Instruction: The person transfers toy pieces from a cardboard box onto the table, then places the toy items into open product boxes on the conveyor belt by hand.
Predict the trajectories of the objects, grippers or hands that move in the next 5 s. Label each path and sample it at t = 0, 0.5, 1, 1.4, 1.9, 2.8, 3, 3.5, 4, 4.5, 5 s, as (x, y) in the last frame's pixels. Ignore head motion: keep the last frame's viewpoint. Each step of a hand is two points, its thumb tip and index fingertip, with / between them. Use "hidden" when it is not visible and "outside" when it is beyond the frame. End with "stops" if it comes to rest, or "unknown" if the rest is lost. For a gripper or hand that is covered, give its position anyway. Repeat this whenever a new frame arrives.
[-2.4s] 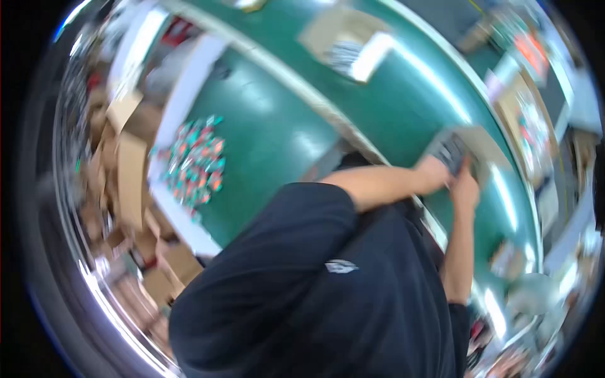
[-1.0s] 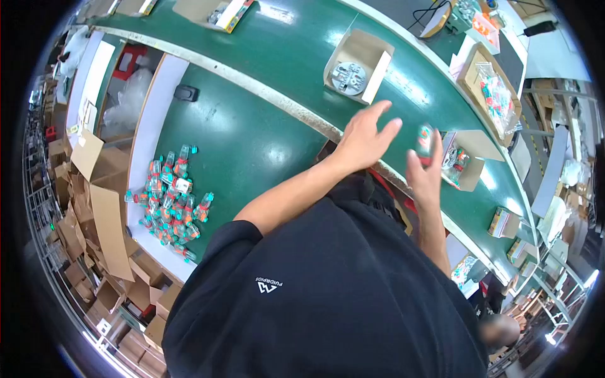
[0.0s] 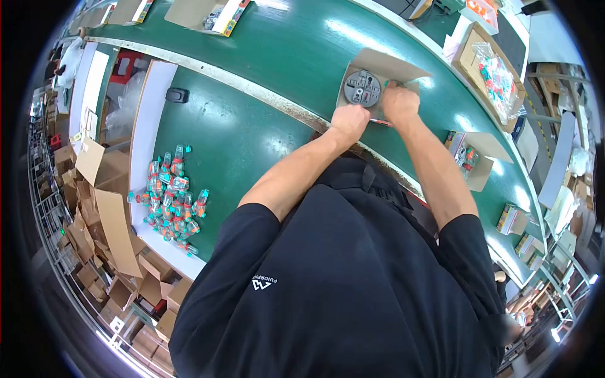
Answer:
open cardboard product box: (376, 87) (349, 93) (323, 111) (353, 93) stops
open cardboard product box: (210, 12) (210, 12) (210, 12) (210, 12) (210, 12) (315, 60) (323, 63) (341, 60) (398, 103) stops
teal and orange toy drill: (392, 90) (416, 112) (439, 136) (455, 155) stops
teal and orange toy drill: (199, 203) (199, 203) (195, 197) (299, 95) (401, 140) (332, 52) (347, 63) (358, 75) (370, 94) stops
teal and orange toy drill: hidden hidden hidden hidden hidden hidden hidden hidden hidden (182, 204) (173, 178)
left hand: (358, 120)/(357, 121) (333, 123)/(341, 119) (202, 199)/(193, 192) (308, 139)/(315, 113) (286, 20)/(276, 3) (319, 100)/(319, 102) (319, 102)/(320, 103) (312, 86)/(315, 87) (303, 120)/(307, 105) (200, 197)/(181, 199) (181, 175)/(173, 171)
right hand: (383, 100)/(389, 80) (383, 98)/(388, 89) (324, 115)/(322, 105) (299, 98)/(292, 94) (408, 136)/(410, 119) (325, 68)/(333, 47) (341, 77)/(343, 55) (336, 96)/(342, 87) (326, 166)/(321, 155) (340, 158)/(338, 152) (285, 189)/(285, 181)

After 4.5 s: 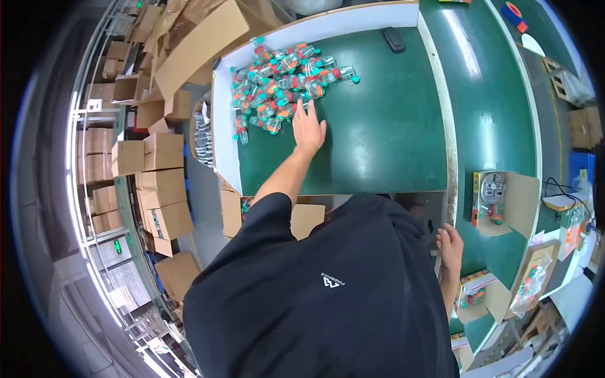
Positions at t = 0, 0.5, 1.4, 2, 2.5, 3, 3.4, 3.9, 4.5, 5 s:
open cardboard product box: (501, 201) (501, 201) (501, 201) (501, 201) (501, 201) (501, 201) (501, 201) (501, 201) (485, 299) (478, 328)
open cardboard product box: outside outside outside outside (467, 8) (512, 90) (516, 102) (534, 155) (523, 186) (523, 186)
teal and orange toy drill: (301, 104) (313, 78) (457, 201) (499, 212) (512, 198) (523, 100) (516, 118) (520, 221) stops
left hand: (320, 120)/(306, 101) (322, 85)/(316, 73) (438, 210)/(453, 189) (496, 175)/(491, 167) (474, 34)/(473, 26) (492, 127)/(492, 128) (487, 127)/(485, 128) (493, 152)/(505, 152) (428, 207)/(445, 198) unknown
right hand: (442, 227)/(441, 220) (403, 206)/(405, 199) (434, 215)/(435, 194) (479, 222)/(493, 209) (495, 216)/(512, 206) (511, 119)/(519, 102) (501, 130)/(513, 121) (465, 266)/(472, 260) (463, 290)/(464, 292) (414, 299)/(418, 296)

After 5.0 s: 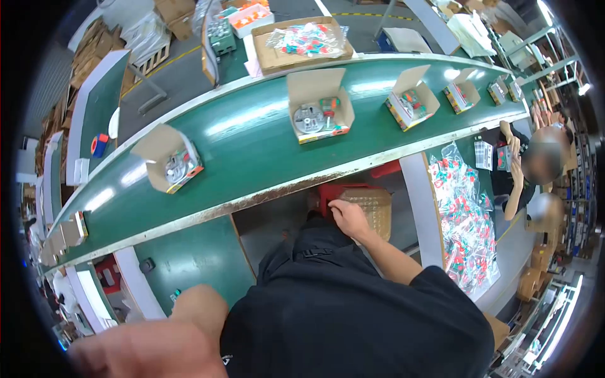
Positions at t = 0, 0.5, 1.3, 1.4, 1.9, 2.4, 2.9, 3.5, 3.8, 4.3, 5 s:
teal and orange toy drill: hidden (173, 307) (173, 307) (173, 307) (173, 307) (173, 307) (173, 307) (173, 307) (176, 310) (193, 289) (223, 210)
right hand: (334, 208)/(331, 203) (316, 252)/(314, 246) (316, 258)/(312, 249) (314, 260)/(311, 251) (304, 263)/(300, 254) (301, 266)/(300, 256) (289, 258)/(288, 249) (282, 247)/(284, 243) (283, 259)/(283, 255) (205, 302)/(186, 294) (229, 220)/(228, 206)

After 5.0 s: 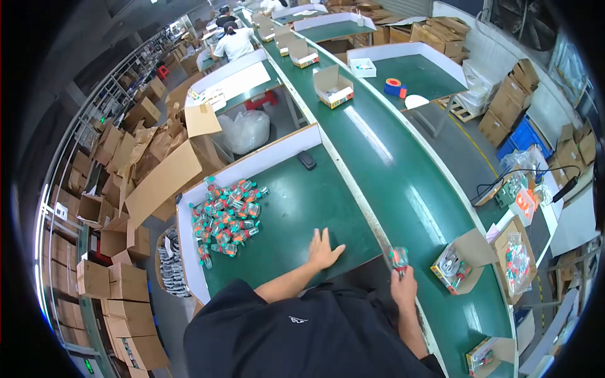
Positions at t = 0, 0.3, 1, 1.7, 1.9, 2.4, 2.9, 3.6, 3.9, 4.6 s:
open cardboard product box: (333, 88) (333, 88) (333, 88) (360, 103) (404, 145) (453, 241) (458, 235) (466, 250) (476, 247) (405, 296)
teal and orange toy drill: (399, 261) (416, 276) (422, 253) (435, 239) (446, 237) (451, 251) (443, 245) (447, 260) (460, 258) hidden
left hand: (341, 245)/(322, 227) (337, 249)/(316, 234) (376, 185)/(374, 176) (358, 127)/(359, 127) (392, 178)/(393, 179) (420, 264)/(419, 265) (417, 260)/(420, 261) (420, 267)/(423, 268) (425, 257)/(428, 259) (327, 247)/(329, 237)
right hand: (394, 271)/(404, 266) (413, 285)/(421, 281) (420, 260)/(422, 259) (434, 249)/(439, 247) (444, 250)/(454, 242) (443, 257)/(454, 244) (437, 253)/(453, 247) (440, 269)/(442, 266) (440, 272)/(442, 271) (399, 306)/(399, 300)

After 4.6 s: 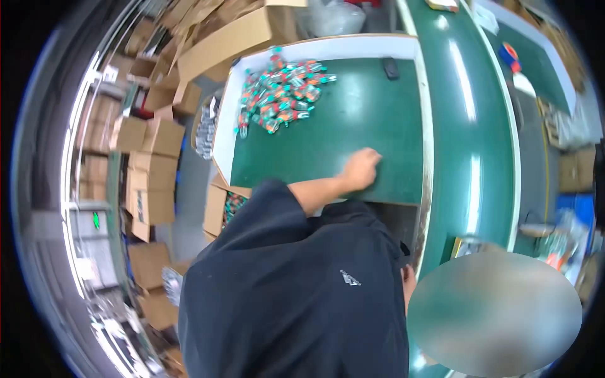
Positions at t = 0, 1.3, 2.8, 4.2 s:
teal and orange toy drill: hidden (420, 181) (364, 190) (365, 197)
left hand: (371, 166)/(378, 157) (350, 186)/(361, 176) (334, 169)/(337, 150) (335, 169)/(338, 149)
right hand: (402, 269)/(405, 263) (416, 168)/(424, 166) (363, 192)/(360, 194) (366, 199)/(364, 200)

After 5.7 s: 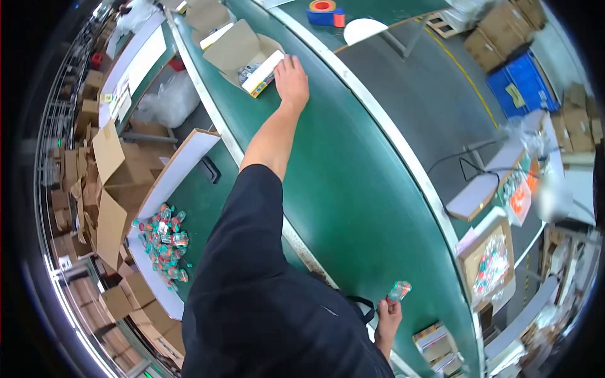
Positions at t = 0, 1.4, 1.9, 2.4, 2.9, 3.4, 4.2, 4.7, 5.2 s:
open cardboard product box: (246, 60) (406, 284) (409, 299) (418, 300) (422, 321) (426, 323) (420, 321) stops
teal and orange toy drill: (398, 293) (405, 249) (403, 257) (407, 263) (407, 263) (407, 263) hidden hidden hidden
teal and orange toy drill: hidden hidden hidden hidden hidden hidden (170, 235) (170, 232) (305, 298)
left hand: (303, 72)/(298, 60) (374, 284)/(379, 282) (373, 294)/(378, 293) (380, 290)/(387, 288) (393, 310)/(399, 306) (394, 312)/(401, 311) (182, 245)/(173, 237) (179, 233)/(174, 226) (273, 337)/(278, 337)
right hand: (382, 302)/(385, 299) (399, 274)/(412, 272) (392, 291)/(399, 288) (377, 318)/(381, 316) (368, 335)/(370, 331) (358, 338)/(360, 333) (288, 306)/(291, 298) (274, 310)/(278, 304) (312, 296)/(301, 291)

